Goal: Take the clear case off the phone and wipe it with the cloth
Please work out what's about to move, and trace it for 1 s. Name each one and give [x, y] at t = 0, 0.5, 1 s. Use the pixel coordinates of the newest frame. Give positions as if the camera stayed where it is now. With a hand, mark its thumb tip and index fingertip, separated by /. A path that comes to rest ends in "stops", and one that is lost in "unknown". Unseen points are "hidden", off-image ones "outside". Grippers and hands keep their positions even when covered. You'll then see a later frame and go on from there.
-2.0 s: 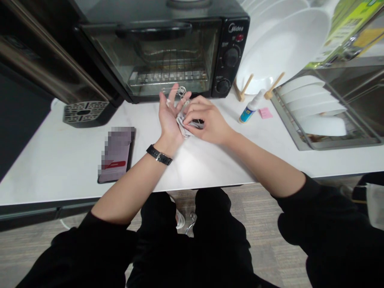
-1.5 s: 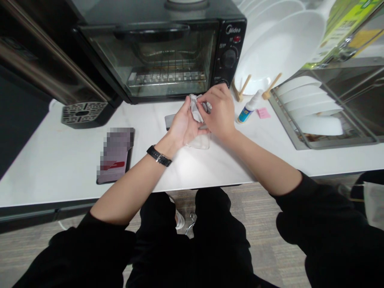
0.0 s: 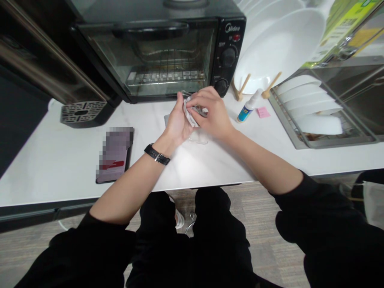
clear phone case: [193, 124] [176, 109] [185, 116]
light grey cleaning cloth: [190, 113] [181, 125] [191, 110]
left hand: [179, 91]/[199, 91] [153, 84]/[173, 81] [190, 100]/[201, 94]
right hand: [187, 109]/[185, 113] [174, 138]/[181, 134] [188, 104]/[187, 106]

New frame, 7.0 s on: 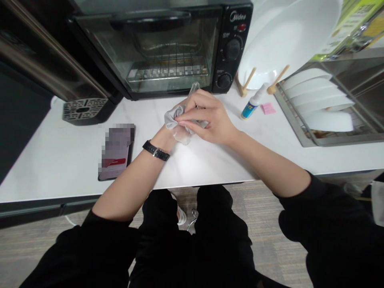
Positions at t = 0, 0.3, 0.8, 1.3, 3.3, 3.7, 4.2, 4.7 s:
light grey cleaning cloth: [175, 117] [190, 93] [190, 96] [175, 115] [176, 114] [186, 97] [188, 97] [176, 112]
left hand: [192, 109]/[192, 100] [200, 101]/[198, 107] [197, 104]/[197, 107] [192, 109]/[194, 96] [193, 107]/[194, 99] [197, 104]/[196, 104] [198, 103]/[197, 106] [194, 107]/[193, 100]
right hand: [180, 123]/[175, 121] [192, 99]/[188, 98] [192, 100]/[189, 101] [182, 124]/[175, 123] [182, 124]/[178, 121] [188, 106]/[184, 105] [188, 103]/[186, 105] [183, 119]/[178, 118]

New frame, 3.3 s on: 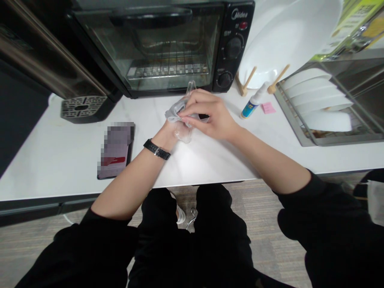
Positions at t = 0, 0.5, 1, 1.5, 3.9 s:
clear phone case: [186, 114] [187, 117] [188, 118] [187, 115] [202, 99]
light grey cleaning cloth: [176, 113] [187, 95] [189, 95] [177, 110] [203, 72]
left hand: [193, 105]/[194, 97] [197, 102]/[196, 102] [198, 102]/[197, 104] [195, 106]/[194, 99] [193, 92]/[212, 87]
right hand: [182, 122]/[178, 119] [189, 104]/[184, 103] [189, 102]/[186, 103] [184, 118]/[179, 116] [210, 83]/[205, 81]

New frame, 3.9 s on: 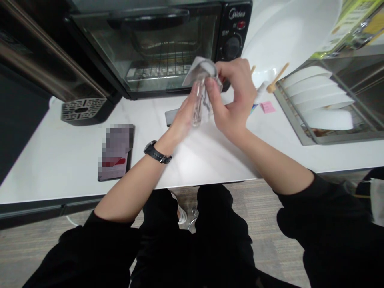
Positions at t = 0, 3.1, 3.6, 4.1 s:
clear phone case: [201, 100] hidden [190, 102] hidden
light grey cleaning cloth: [201, 74] [189, 97] [187, 91] [189, 88]
right hand: [208, 85]/[203, 82] [199, 100]/[188, 84] [198, 99]/[179, 86] [199, 100]/[181, 89]

